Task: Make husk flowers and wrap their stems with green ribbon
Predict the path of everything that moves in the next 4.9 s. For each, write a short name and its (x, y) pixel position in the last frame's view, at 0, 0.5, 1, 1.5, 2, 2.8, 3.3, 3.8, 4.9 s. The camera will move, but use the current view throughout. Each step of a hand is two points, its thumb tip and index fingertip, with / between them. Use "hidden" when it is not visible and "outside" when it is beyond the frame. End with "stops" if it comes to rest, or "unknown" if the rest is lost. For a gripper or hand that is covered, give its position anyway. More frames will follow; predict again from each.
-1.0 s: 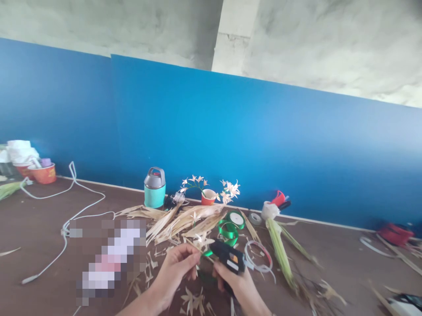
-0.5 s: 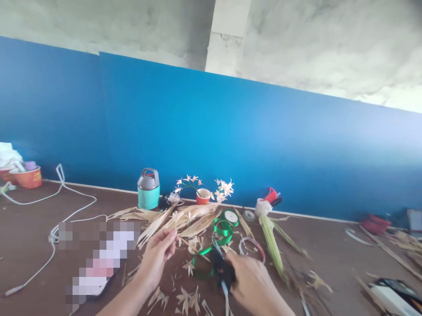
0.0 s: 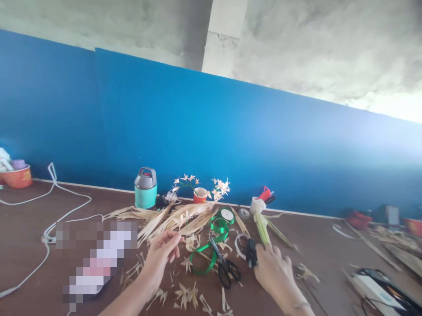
black hot glue gun: (252, 254) (259, 259) stops
corn husk flower with stem: (183, 220) (184, 225) (181, 226) (184, 234) (188, 235) (191, 235) (191, 234) (190, 234) (193, 237)
green satin ribbon: (210, 244) (204, 231) (237, 217) (194, 266) (224, 244) (203, 252) (202, 250) (203, 260) (204, 261)
left hand: (181, 233)/(180, 240) (184, 236)/(182, 243) (182, 237)/(180, 242) (184, 250)/(183, 254) (188, 248)/(183, 254) (191, 245)/(187, 252) (192, 243)/(186, 250) (192, 246)/(191, 242) (198, 250)/(191, 253)
right hand: (260, 263)/(255, 255) (212, 229)/(210, 231) (233, 211)/(227, 209) (218, 261)/(209, 265) (234, 234)/(224, 231) (198, 246)/(200, 253) (201, 244)/(201, 249) (202, 249)/(202, 244) (199, 244)/(201, 253)

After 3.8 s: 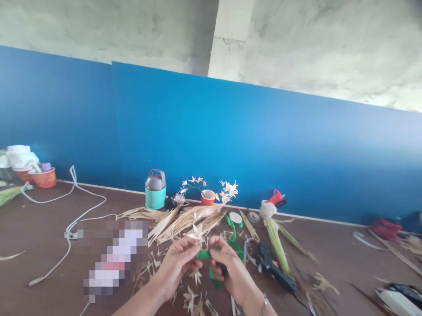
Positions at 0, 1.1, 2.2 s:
left hand: (200, 248)/(200, 244) (207, 252)/(200, 255) (206, 248)/(202, 257)
right hand: (211, 251)/(211, 246) (207, 246)/(209, 256) (207, 248)/(208, 257)

